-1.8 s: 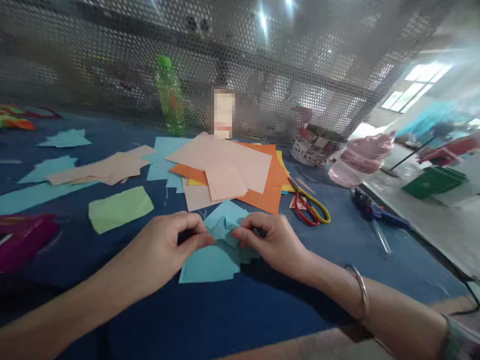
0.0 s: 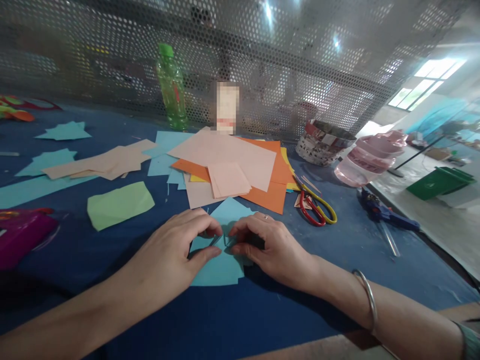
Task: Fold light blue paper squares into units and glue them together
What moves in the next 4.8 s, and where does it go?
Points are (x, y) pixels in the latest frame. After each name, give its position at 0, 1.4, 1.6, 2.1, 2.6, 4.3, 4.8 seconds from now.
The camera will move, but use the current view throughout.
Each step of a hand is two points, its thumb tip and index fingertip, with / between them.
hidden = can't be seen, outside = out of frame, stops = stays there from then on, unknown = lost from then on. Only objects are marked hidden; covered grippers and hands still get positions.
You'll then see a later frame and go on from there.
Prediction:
left hand: (218, 242)/(217, 240) (215, 236)/(220, 248) (215, 237)/(220, 248) (217, 238)/(219, 255) (203, 241)/(218, 256) (203, 280)/(226, 269) unknown
right hand: (232, 247)/(230, 239) (234, 238)/(229, 246) (234, 238)/(228, 246) (245, 240)/(229, 252) (242, 243)/(231, 253) (238, 252)/(242, 267) (246, 244)/(242, 256)

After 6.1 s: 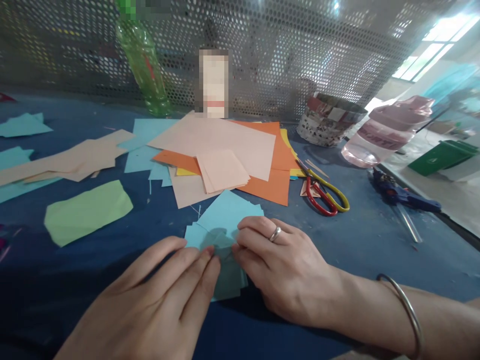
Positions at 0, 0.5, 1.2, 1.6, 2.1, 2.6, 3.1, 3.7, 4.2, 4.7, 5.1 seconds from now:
small folded light blue paper unit: (225, 254) (223, 254) (227, 254) (226, 255) (224, 256) (222, 256) (219, 254) (219, 255) (216, 229) (260, 163) (260, 163)
left hand: (197, 294)/(224, 270) (203, 296)/(224, 271) (207, 297)/(227, 273) (204, 288)/(224, 272) (204, 283)/(226, 266) (206, 289)/(223, 265) (195, 254)/(217, 262) (209, 249)/(209, 244) (202, 228)/(198, 232) (200, 222)/(206, 215) (196, 217)/(198, 209)
right hand: (244, 257)/(243, 266) (239, 259)/(236, 264) (245, 255)/(242, 266) (243, 256)/(243, 264) (240, 255)/(246, 268) (237, 260)/(241, 269) (254, 249)/(233, 254) (233, 251)/(233, 247) (237, 226)/(233, 221) (270, 170)/(268, 160) (230, 208)/(245, 196)

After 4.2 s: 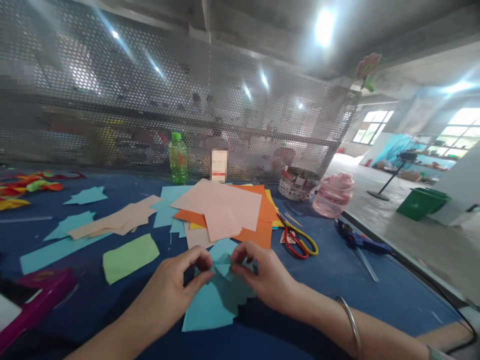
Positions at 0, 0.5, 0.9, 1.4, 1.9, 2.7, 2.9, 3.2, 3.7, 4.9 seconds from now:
small folded light blue paper unit: (222, 263) (252, 218) stops
light blue paper square: (226, 248) (226, 248) (225, 255) (230, 255) (227, 242) (216, 265) (216, 264) (215, 265) (219, 264) (228, 268)
left hand: (211, 268)/(207, 272) (209, 264)/(213, 259) (205, 261)/(206, 255) (207, 262)/(210, 253) (212, 245)/(209, 236) (213, 260)/(210, 242) (213, 259)/(210, 243) (213, 260)/(211, 245) (208, 264)/(208, 252) (209, 287)/(208, 303)
right hand: (235, 266)/(232, 262) (260, 222)/(258, 215) (230, 254)/(242, 244) (239, 252)/(241, 250) (241, 237)/(233, 231) (236, 254)/(233, 242) (232, 292)/(220, 268) (239, 279)/(224, 277) (237, 278)/(233, 286) (234, 287)/(236, 287)

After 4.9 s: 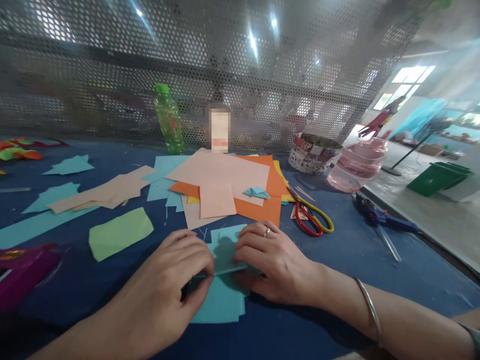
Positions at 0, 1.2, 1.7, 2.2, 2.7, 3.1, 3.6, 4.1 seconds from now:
light blue paper square: (226, 260) (223, 273) (223, 274) (222, 269) (224, 265) (224, 266) stops
left hand: (208, 267)/(206, 285) (217, 269)/(199, 292) (211, 270)/(201, 282) (225, 280)/(210, 260) (212, 266)/(212, 263) (216, 259)/(208, 271) (213, 263)/(206, 279) (210, 259)/(204, 275)
right hand: (236, 266)/(238, 266) (232, 270)/(256, 277) (234, 274)/(251, 274) (234, 275)/(241, 258) (230, 267)/(237, 259) (228, 264)/(240, 268) (231, 266)/(243, 271) (229, 265)/(243, 273)

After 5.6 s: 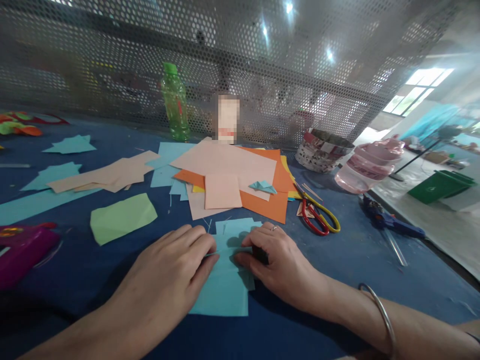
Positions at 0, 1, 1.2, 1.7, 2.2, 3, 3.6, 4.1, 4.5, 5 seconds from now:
left hand: (213, 246)/(207, 264) (224, 306)/(235, 288) (225, 313)/(231, 293) (222, 312)/(224, 299) (221, 309)/(222, 299) (237, 292)/(238, 269) (230, 288)/(216, 315) (218, 290)/(207, 313) (203, 240)/(205, 238) (217, 244)/(220, 249)
right hand: (239, 254)/(246, 258) (230, 263)/(237, 241) (230, 267)/(236, 239) (236, 269)/(236, 236) (245, 269)/(239, 231) (253, 266)/(237, 232) (240, 267)/(236, 234) (250, 259)/(236, 236) (252, 247)/(238, 236) (254, 244)/(240, 229)

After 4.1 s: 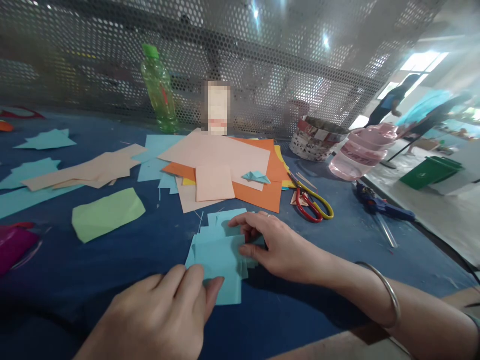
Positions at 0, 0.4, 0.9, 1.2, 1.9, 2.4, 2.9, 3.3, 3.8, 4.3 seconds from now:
left hand: (209, 282)/(199, 305) (191, 233)/(195, 232) (207, 236)/(212, 241) (203, 244)/(211, 237) (203, 243)/(212, 227) (201, 248)/(212, 224) (201, 256)/(212, 225) (206, 253)/(213, 226) stops
right hand: (243, 249)/(228, 228) (245, 238)/(231, 228) (246, 235)/(232, 220) (246, 234)/(232, 223) (240, 245)/(235, 256) (220, 277)/(229, 269) (221, 261)/(239, 265) (222, 262)/(239, 265) (222, 262)/(236, 264) (224, 258)/(237, 263)

